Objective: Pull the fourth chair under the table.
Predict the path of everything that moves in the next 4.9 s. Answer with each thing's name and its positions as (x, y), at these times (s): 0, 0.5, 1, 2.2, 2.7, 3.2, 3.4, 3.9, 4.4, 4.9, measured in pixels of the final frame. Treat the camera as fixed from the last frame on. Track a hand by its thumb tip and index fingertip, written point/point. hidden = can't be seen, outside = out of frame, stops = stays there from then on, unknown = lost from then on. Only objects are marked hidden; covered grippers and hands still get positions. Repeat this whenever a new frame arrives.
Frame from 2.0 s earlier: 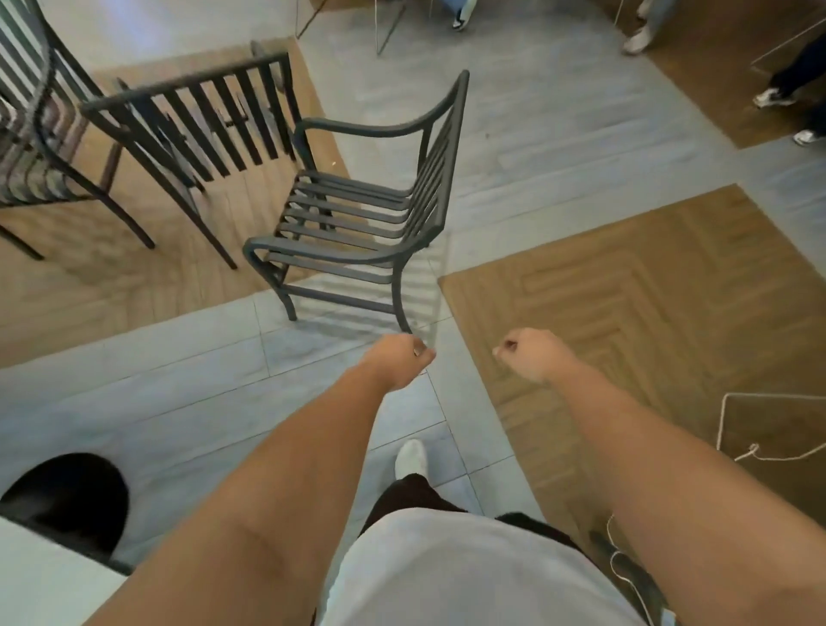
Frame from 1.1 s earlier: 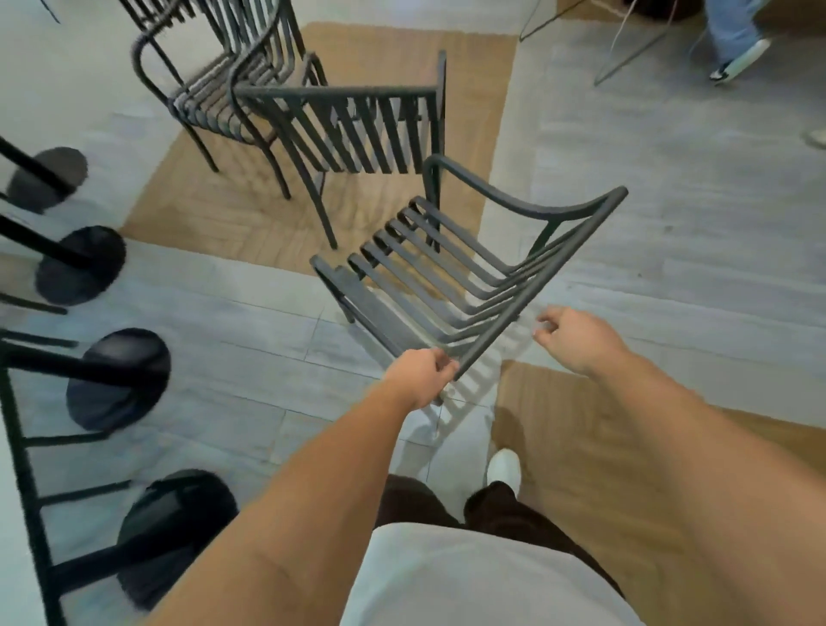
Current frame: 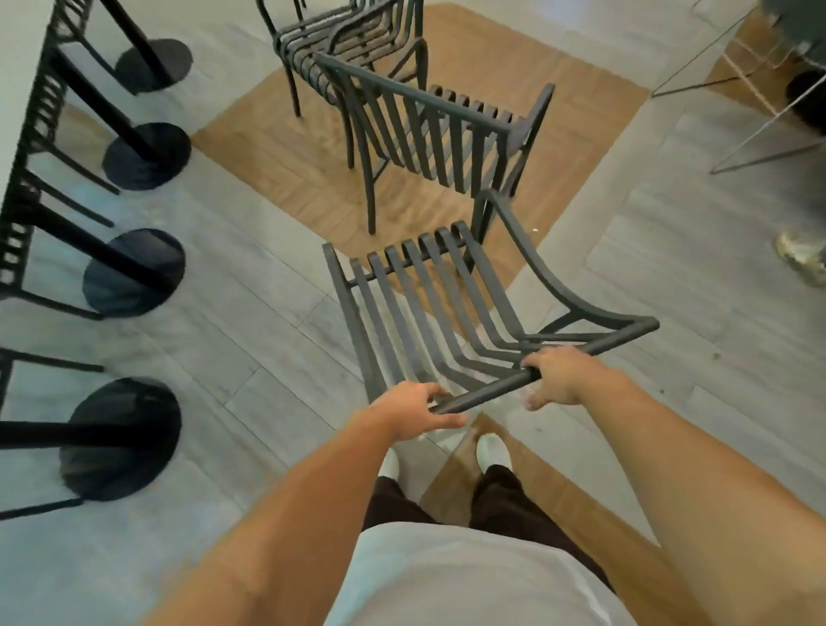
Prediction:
dark slatted metal armchair: (439, 316) (445, 325) (428, 339) (342, 355) (322, 371) (274, 392) (243, 400) (177, 411) (143, 414) (133, 414)
left hand: (467, 419)/(445, 396) (443, 412)/(449, 394) (414, 439)/(423, 414) (401, 419)/(384, 398) (394, 419)/(372, 403) (334, 429)/(313, 416) (291, 439)/(272, 425) (175, 464)/(162, 448) (119, 474)/(109, 459) (102, 474)/(93, 460)
right hand: (525, 403)/(525, 365) (555, 372)/(549, 364) (536, 381)/(523, 380) (433, 299)/(428, 308) (400, 299)/(394, 306) (326, 308)/(323, 315) (283, 314)/(280, 324) (185, 335)/(185, 345) (141, 344)/(135, 354) (132, 344)/(127, 354)

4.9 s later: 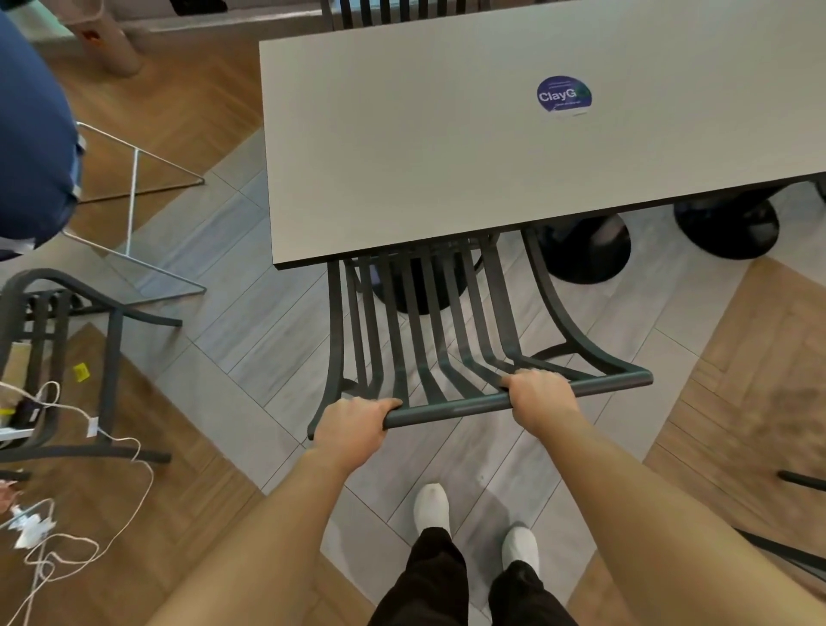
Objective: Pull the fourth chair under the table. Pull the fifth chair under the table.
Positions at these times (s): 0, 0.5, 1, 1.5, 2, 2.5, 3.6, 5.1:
dark slatted metal armchair: (794, 549) (794, 549) (794, 549) (794, 549) (794, 549) outside outside outside
left hand: (386, 411)/(400, 389) (403, 425)/(402, 406) (566, 440)/(554, 416) outside/(805, 583) outside outside outside outside
right hand: (522, 396)/(508, 383) (504, 405)/(505, 388) (616, 431)/(611, 433) outside outside outside outside outside

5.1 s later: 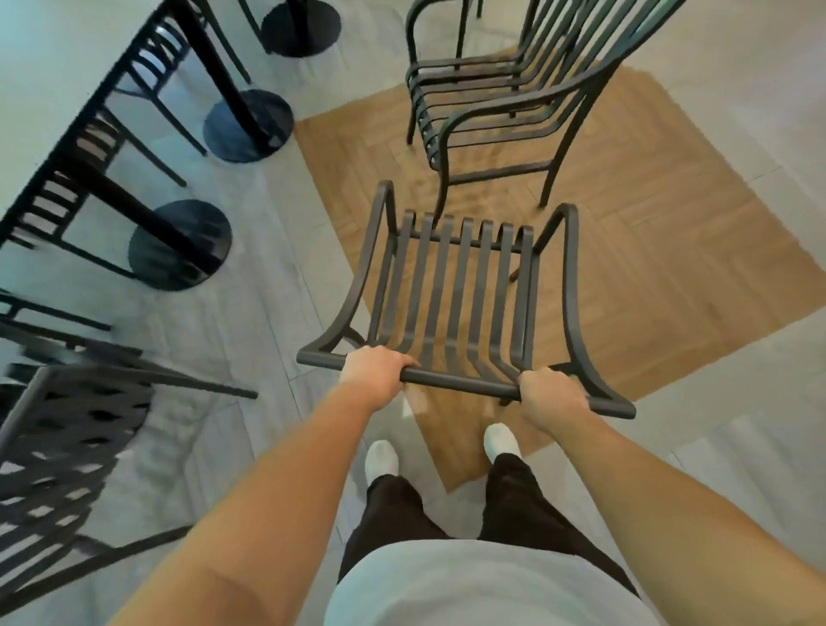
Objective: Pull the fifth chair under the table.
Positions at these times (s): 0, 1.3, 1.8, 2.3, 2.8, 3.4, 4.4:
dark slatted metal armchair: (462, 307) (378, 295) (340, 278) (284, 259) (243, 239) (205, 226) (216, 223)
left hand: (403, 365)/(419, 356) (428, 359)/(425, 337) (388, 319)/(382, 299) (312, 268)/(311, 248) (264, 239)/(260, 225) (203, 223)/(205, 204) (200, 159)/(191, 156)
right hand: (529, 394)/(525, 391) (506, 261)/(498, 266) (447, 219)/(443, 227) (366, 174)/(364, 180) (303, 147)/(302, 153) (251, 135)/(248, 136) (238, 83)/(247, 90)

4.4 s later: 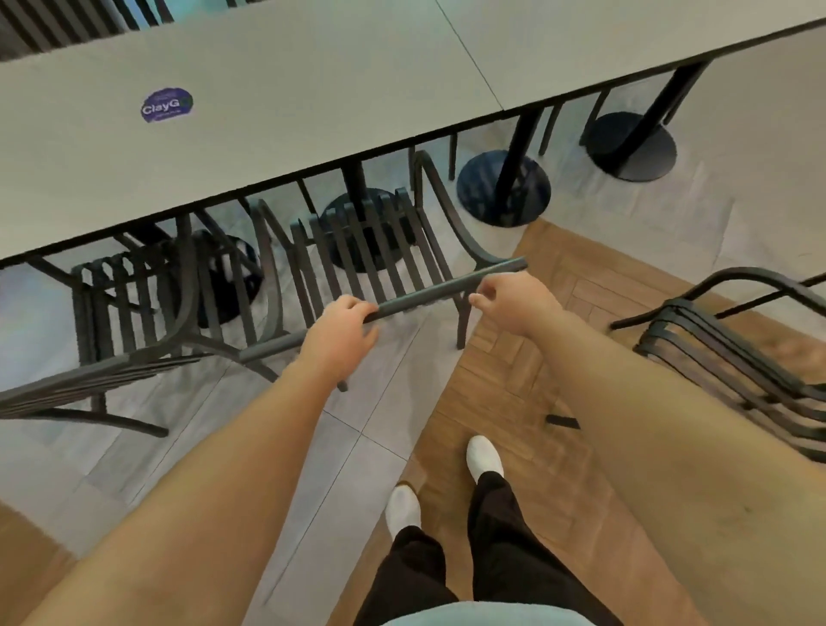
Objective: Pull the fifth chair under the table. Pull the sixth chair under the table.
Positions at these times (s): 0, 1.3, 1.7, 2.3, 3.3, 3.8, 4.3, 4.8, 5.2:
dark slatted metal armchair: (742, 368) (742, 368) (742, 368) (742, 368) (742, 368) outside outside outside outside
left hand: (376, 322)/(376, 305) outside outside outside outside outside outside outside outside
right hand: (471, 294)/(477, 296) outside outside outside outside outside outside outside outside

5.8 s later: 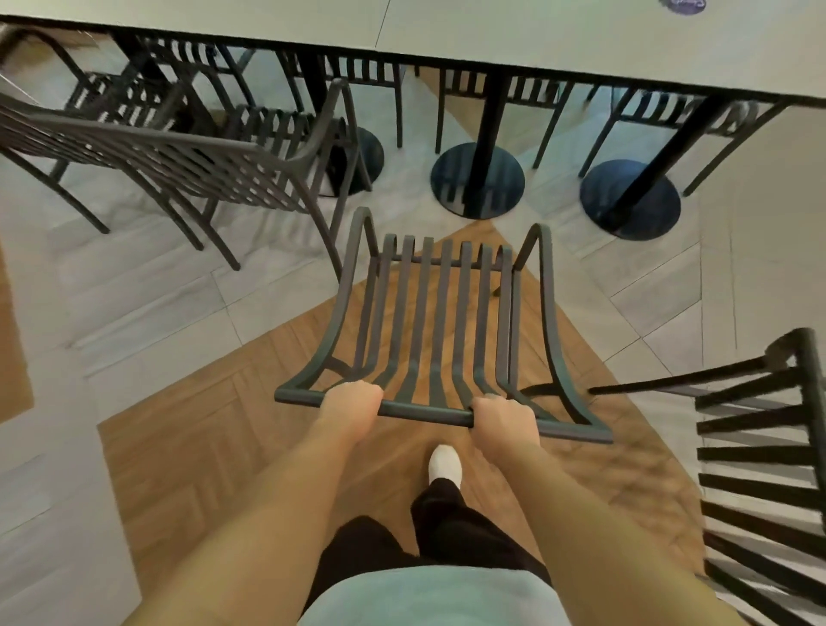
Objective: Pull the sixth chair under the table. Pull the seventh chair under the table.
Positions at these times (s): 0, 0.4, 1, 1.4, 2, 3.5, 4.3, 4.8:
dark slatted metal armchair: (439, 329) (451, 278) (451, 214) (456, 191) (458, 188) (476, 191) stops
dark slatted metal armchair: (768, 478) (768, 478) (768, 478) (768, 478) (768, 478) (768, 478) (757, 495) (765, 490)
left hand: (364, 404)/(373, 405) (388, 332)/(395, 327) (393, 223)/(399, 226) (399, 188)/(404, 192) (411, 188)/(410, 187) outside/(819, 436) (798, 420)/(801, 429) (792, 409)/(793, 426)
right hand: (473, 417)/(473, 416) (488, 329)/(488, 331) (485, 228)/(483, 227) (488, 196)/(484, 195) (476, 191)/(479, 188) outside (822, 586)/(805, 572) (819, 591)/(808, 578)

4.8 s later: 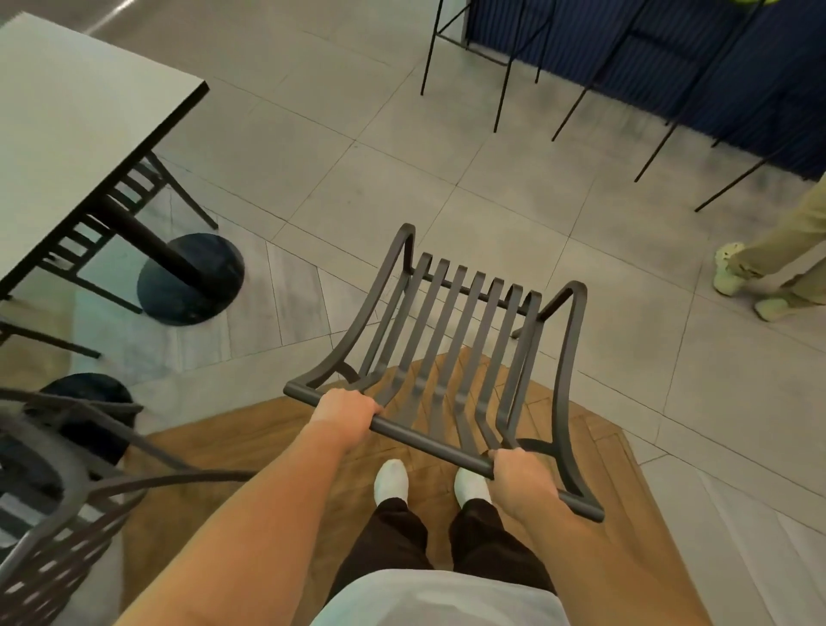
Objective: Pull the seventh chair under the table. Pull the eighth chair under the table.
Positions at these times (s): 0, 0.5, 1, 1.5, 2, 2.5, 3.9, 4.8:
dark slatted metal armchair: (454, 361) (414, 358) (345, 378) (300, 360) (263, 329) (229, 292) (190, 278) (190, 278)
left hand: (357, 413)/(378, 405) (360, 459)/(370, 440) (356, 494)/(355, 466) (294, 461)/(289, 443) (226, 405)/(233, 398) (183, 341)/(193, 335) (215, 126)/(210, 136) outside/(149, 12)
right hand: (496, 478)/(489, 471) (504, 440)/(495, 438) (459, 378)/(449, 377) (392, 340)/(383, 340) (331, 299)/(321, 299) (285, 247)/(278, 246) (243, 90)/(260, 101) outside

